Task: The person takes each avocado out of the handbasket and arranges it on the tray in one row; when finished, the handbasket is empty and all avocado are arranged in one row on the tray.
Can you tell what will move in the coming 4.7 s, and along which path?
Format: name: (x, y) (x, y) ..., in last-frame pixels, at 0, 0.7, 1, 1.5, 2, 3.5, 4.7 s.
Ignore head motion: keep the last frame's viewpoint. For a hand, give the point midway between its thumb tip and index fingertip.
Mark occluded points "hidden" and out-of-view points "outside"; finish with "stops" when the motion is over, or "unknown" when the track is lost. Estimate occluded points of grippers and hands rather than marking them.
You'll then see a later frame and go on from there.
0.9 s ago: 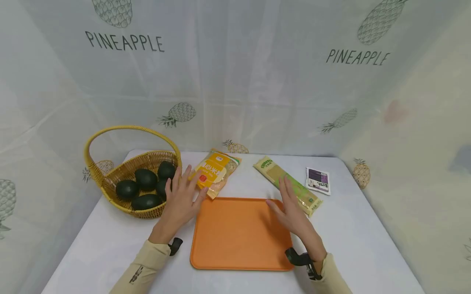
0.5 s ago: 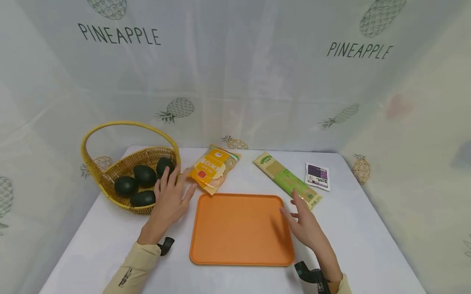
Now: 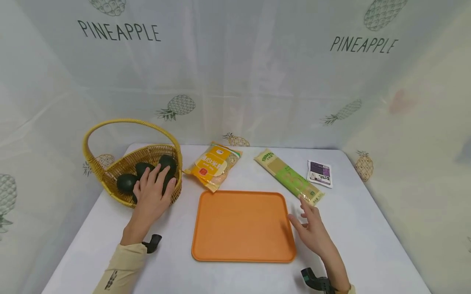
dark green avocado: (149, 196) (149, 196) (149, 196) (151, 192) (154, 189) (159, 188) (198, 205)
left hand: (169, 175) (144, 181) (148, 183) (154, 190) (155, 193) (163, 186) (203, 206)
right hand: (297, 210) (295, 226) (293, 231) (294, 234) (294, 233) (300, 241) (299, 239)

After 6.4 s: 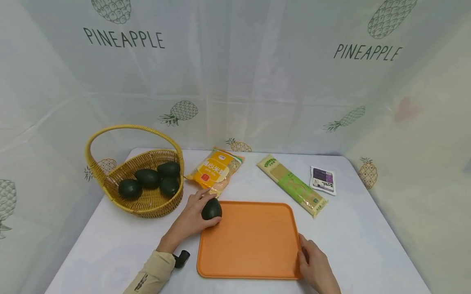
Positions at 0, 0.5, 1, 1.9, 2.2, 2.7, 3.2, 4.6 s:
left hand: (219, 210) (218, 209) (214, 206) (192, 193) (185, 188) (161, 175) (153, 173) (154, 180)

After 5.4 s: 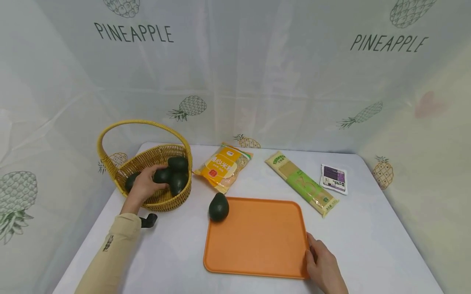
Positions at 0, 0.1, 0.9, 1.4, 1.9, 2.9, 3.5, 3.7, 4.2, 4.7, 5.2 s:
dark green avocado: (161, 176) (162, 176) (162, 175) (162, 171) (161, 170) (168, 176) (172, 178) (175, 179) (181, 182) (189, 185) (200, 187)
left hand: (164, 178) (164, 177) (163, 176) (163, 171) (163, 171) (169, 176) (173, 180) (175, 182) (182, 185) (191, 191) (202, 194)

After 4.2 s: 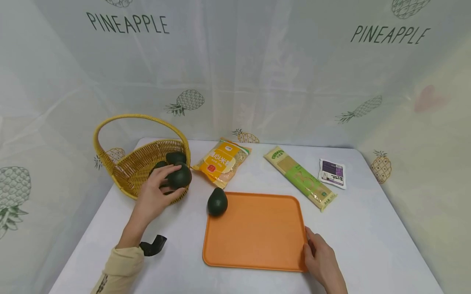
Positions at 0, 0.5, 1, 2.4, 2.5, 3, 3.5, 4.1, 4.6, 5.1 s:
dark green avocado: (179, 177) (187, 181) (197, 183) (223, 191) (224, 192) (230, 193) (237, 195) (238, 198) (237, 200) (237, 203)
left hand: (180, 181) (189, 186) (200, 190) (229, 201) (230, 202) (236, 203) (242, 207) (243, 208) stops

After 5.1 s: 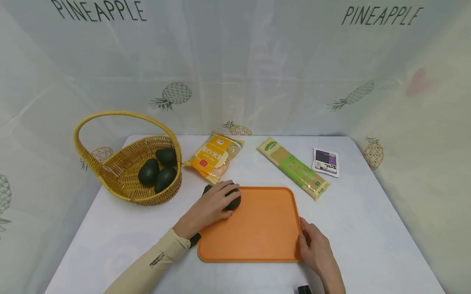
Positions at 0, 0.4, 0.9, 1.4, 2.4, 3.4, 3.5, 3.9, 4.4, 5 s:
left hand: (238, 205) (238, 206) (239, 205) (227, 194) (162, 169) (154, 176) (153, 176) (152, 177) (152, 177) (148, 172)

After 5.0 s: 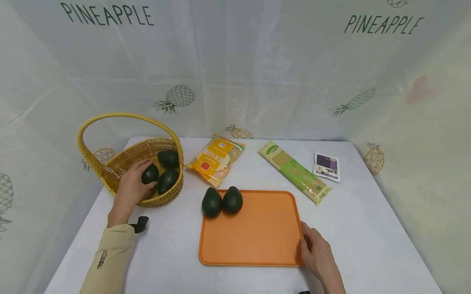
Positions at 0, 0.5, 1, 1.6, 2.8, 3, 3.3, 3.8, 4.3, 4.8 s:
dark green avocado: (149, 174) (150, 172) (154, 171) (162, 172) (181, 180) (184, 181) (191, 183) (202, 185) (212, 188) (219, 189)
left hand: (150, 174) (154, 172) (158, 171) (165, 175) (186, 183) (190, 184) (196, 187) (207, 189) (218, 191) (225, 193)

